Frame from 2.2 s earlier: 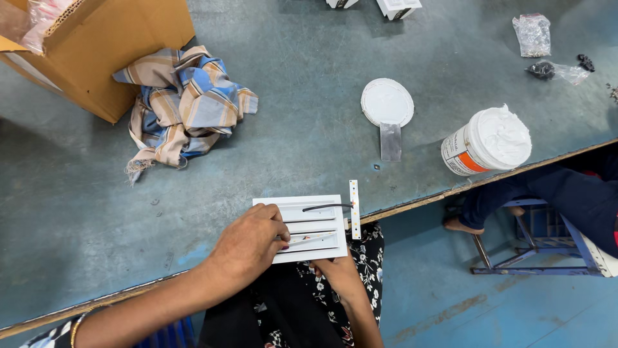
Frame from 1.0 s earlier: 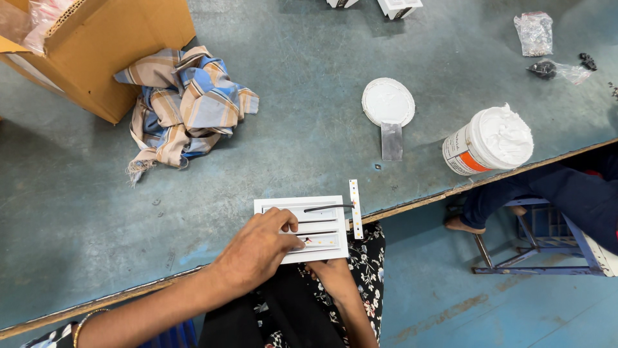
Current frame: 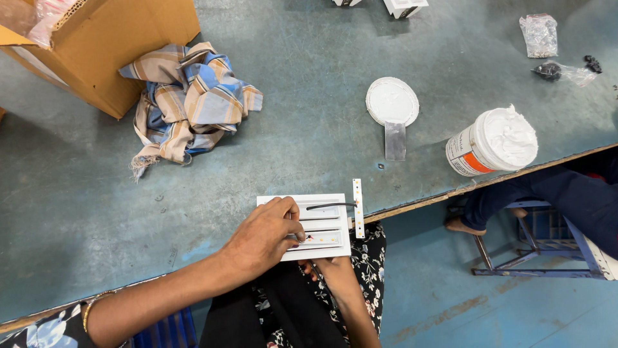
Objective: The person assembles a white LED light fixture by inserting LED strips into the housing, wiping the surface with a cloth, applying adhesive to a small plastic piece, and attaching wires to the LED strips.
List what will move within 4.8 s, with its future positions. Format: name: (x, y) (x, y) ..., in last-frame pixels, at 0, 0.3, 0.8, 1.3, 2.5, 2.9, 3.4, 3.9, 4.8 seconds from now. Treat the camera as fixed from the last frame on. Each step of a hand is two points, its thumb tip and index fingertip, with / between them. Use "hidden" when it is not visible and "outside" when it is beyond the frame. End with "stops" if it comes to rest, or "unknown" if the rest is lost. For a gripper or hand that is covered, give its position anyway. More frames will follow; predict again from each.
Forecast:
left hand: (295, 246)/(299, 239) (295, 245)/(298, 241) (299, 245)/(300, 242) (301, 246)/(303, 244) (299, 243)/(298, 241) (286, 249)/(288, 231) (285, 243)/(299, 202) (287, 242)/(295, 215) (277, 266)/(300, 228)
right hand: (309, 251)/(304, 247) (311, 252)/(307, 250) (332, 262)/(333, 248) (334, 263)/(332, 245) (329, 263)/(330, 246) (331, 263)/(330, 245) (334, 258)/(330, 241) stops

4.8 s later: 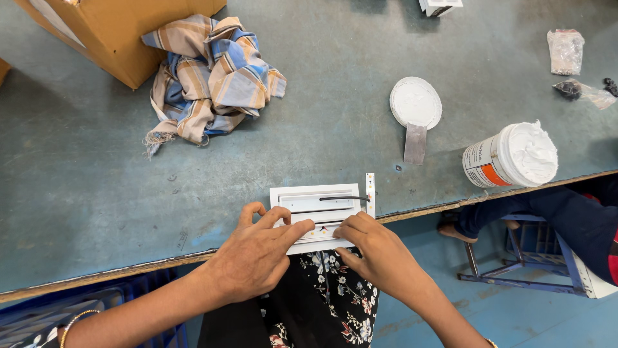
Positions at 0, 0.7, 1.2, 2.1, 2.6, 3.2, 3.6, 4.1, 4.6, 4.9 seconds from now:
white light fixture housing: (317, 219) (317, 220) (317, 219) (314, 220) (312, 221) (308, 216) (307, 211) (319, 219) (323, 227) (324, 223)
white LED strip with wire: (320, 232) (320, 232) (319, 232) (319, 232) (317, 233) (312, 227) (312, 222) (320, 234) (325, 243) (326, 239)
white LED strip with wire: (371, 200) (371, 200) (371, 200) (371, 200) (371, 200) (369, 202) (368, 201) (394, 202) (402, 209) (404, 204)
left hand: (281, 257)/(309, 221) (277, 254)/(302, 218) (283, 259)/(294, 229) (285, 262)/(294, 235) (285, 262)/(297, 238) (301, 245)/(280, 191) (304, 248)/(325, 175) (304, 265)/(321, 181) (308, 270)/(336, 213) (313, 268)/(335, 222)
right hand: (339, 254)/(338, 237) (339, 253)/(338, 237) (338, 254)/(337, 235) (322, 252)/(312, 244) (314, 244)/(306, 247) (313, 239)/(306, 243) (313, 237)/(305, 238) (321, 233)/(318, 223) (333, 244)/(326, 231) (334, 241)/(326, 228)

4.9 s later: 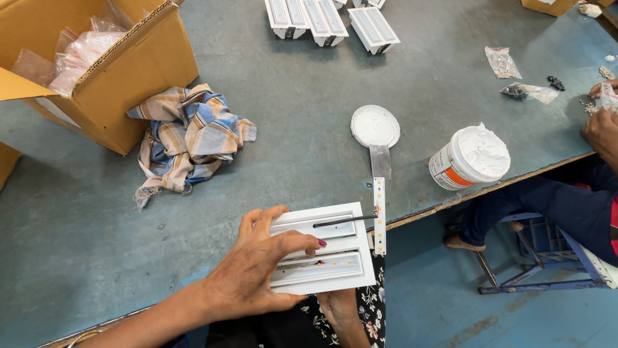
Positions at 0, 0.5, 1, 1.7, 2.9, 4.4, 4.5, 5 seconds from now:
white light fixture housing: (316, 250) (310, 247) (289, 244) (283, 246) stops
white LED strip with wire: (320, 266) (314, 263) (293, 259) stops
white LED strip with wire: (380, 217) (371, 216) (340, 218) stops
left hand: (305, 293)/(314, 242) (298, 286)/(315, 241) (278, 283)/(289, 249) (281, 262)/(285, 257) (288, 273)/(284, 262) (286, 266)/(284, 250) (285, 262)/(282, 249) (287, 264)/(287, 253)
right hand: (333, 269)/(324, 258) (331, 263)/(325, 252) (305, 266)/(302, 259) (299, 273)/(293, 268) (297, 276)/(290, 270) (295, 283)/(291, 281) stops

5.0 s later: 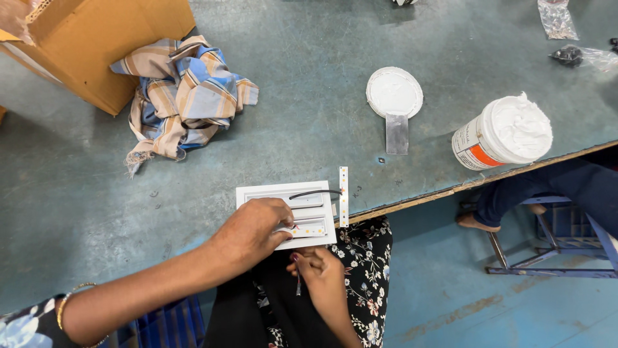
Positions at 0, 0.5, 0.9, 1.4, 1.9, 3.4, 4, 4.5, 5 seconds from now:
left hand: (288, 238)/(289, 226) (291, 235)/(292, 224) (294, 235)/(296, 225) (295, 234)/(298, 226) (272, 256)/(280, 237) (283, 257)/(290, 230) (276, 253)/(286, 235) (271, 249)/(271, 241) (271, 253)/(276, 240)
right hand: (297, 257)/(294, 252) (324, 236)/(323, 220) (329, 232)/(324, 219) (325, 227)/(325, 220) (327, 223)/(334, 220) (335, 241)/(312, 224) (331, 240)/(318, 228) (334, 238)/(319, 231) (331, 232)/(318, 231)

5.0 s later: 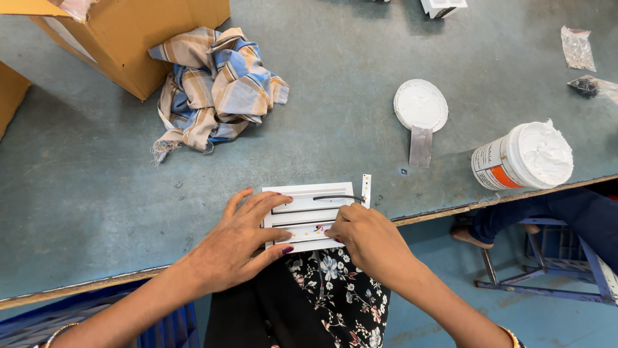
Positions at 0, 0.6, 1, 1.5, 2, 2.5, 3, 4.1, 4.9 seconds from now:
white light fixture housing: (309, 217) (310, 218) (309, 219) (307, 215) (306, 215) (303, 224) (302, 230) (303, 232) (299, 193)
white LED strip with wire: (314, 232) (314, 232) (314, 235) (313, 229) (313, 228) (311, 239) (308, 245) (309, 246) (298, 240)
white LED strip with wire: (366, 199) (366, 199) (366, 199) (366, 199) (364, 202) (363, 208) (365, 218) (367, 219) (360, 182)
left hand: (285, 252)/(288, 240) (284, 254)/(286, 213) (292, 268)/(289, 219) (297, 260)/(307, 212) (297, 255)/(316, 215) (294, 262)/(313, 231) (291, 268)/(304, 244) (294, 267)/(305, 238) (287, 198)/(275, 160)
right hand: (343, 236)/(330, 234) (338, 238)/(330, 234) (339, 237)/(330, 237) (335, 234)/(328, 232) (336, 255)/(339, 253) (301, 258)/(297, 262) (303, 260)/(297, 261) (314, 261)/(305, 258) (302, 212)/(296, 217)

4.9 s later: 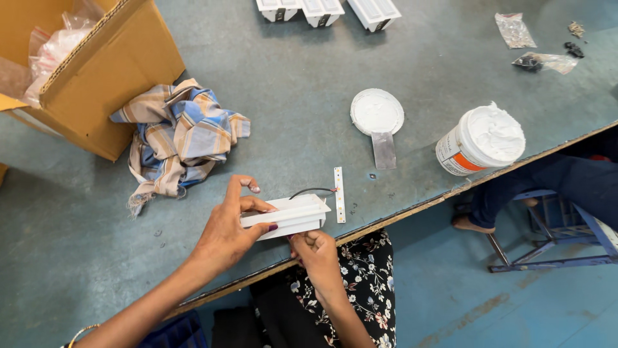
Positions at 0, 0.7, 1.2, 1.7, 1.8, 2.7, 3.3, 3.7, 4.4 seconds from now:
white light fixture housing: (285, 217) (282, 242) (286, 245) (289, 250) (284, 251) (275, 246) (290, 248) (285, 249) (274, 248)
white LED strip with wire: (290, 263) (281, 259) (280, 259) (282, 263) (279, 261) (269, 259) (287, 265) (284, 265) (272, 264)
white LED strip with wire: (339, 194) (347, 243) (352, 243) (355, 244) (352, 245) (347, 244) (350, 248) (352, 251) (341, 255)
left hand: (272, 224)/(254, 190) (254, 270)/(262, 262) (239, 283)/(218, 244) (259, 281)/(236, 247) (252, 282)/(229, 252) (251, 283)/(246, 256) (269, 284)/(265, 258) (257, 276)/(268, 262) (265, 279)/(276, 228)
right hand: (293, 235)/(288, 241) (322, 271)/(323, 255) (277, 264)/(273, 226) (283, 269)/(277, 229) (276, 272)/(271, 229) (268, 263)/(265, 225) (324, 253)/(323, 238) (324, 302)/(319, 294) (286, 292)/(274, 286)

